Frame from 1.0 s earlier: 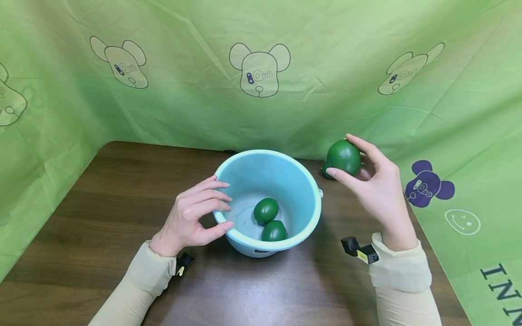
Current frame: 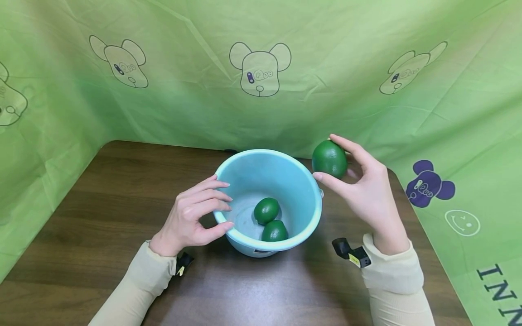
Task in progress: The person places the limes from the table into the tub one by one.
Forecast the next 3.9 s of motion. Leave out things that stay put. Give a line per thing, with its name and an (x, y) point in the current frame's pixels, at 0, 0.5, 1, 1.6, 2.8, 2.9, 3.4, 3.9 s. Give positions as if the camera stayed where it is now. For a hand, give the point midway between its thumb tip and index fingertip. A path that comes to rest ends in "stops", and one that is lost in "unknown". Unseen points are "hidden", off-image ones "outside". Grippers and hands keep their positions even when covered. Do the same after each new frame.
green lime: (329, 159) (319, 163) (307, 169) (293, 179) (249, 210) stops
right hand: (338, 157) (327, 161) (314, 168) (298, 179) (281, 197) (281, 197) (283, 194) (291, 187)

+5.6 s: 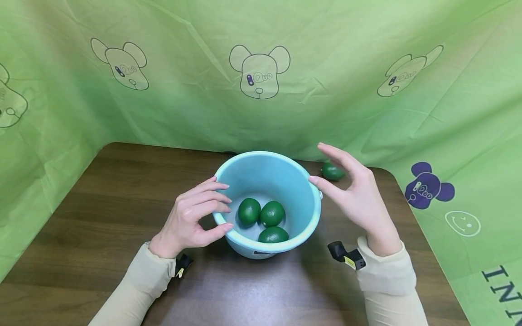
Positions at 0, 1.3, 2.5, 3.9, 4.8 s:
right hand: (330, 164) (351, 157) (354, 163) (348, 165) (346, 165)

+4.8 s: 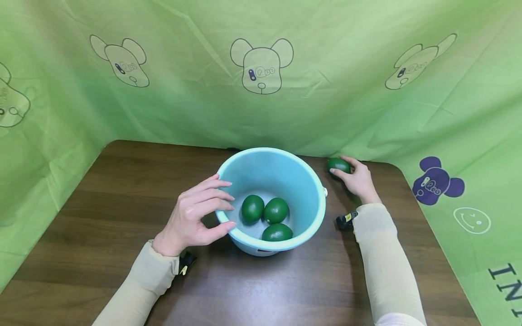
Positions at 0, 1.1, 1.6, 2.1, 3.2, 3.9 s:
green lime: (339, 167) (342, 162) (341, 159) (341, 154) (336, 155) (328, 162)
right hand: (351, 161) (355, 157) (353, 152) (352, 148) (348, 150) (342, 160)

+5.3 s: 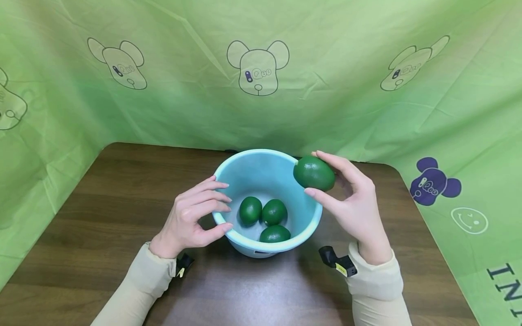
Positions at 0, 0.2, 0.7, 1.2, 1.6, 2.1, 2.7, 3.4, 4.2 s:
green lime: (314, 174) (312, 176) (304, 180) (298, 183) (292, 187) (281, 195) (258, 219) stops
right hand: (327, 174) (324, 176) (315, 182) (307, 186) (300, 193) (290, 199) stops

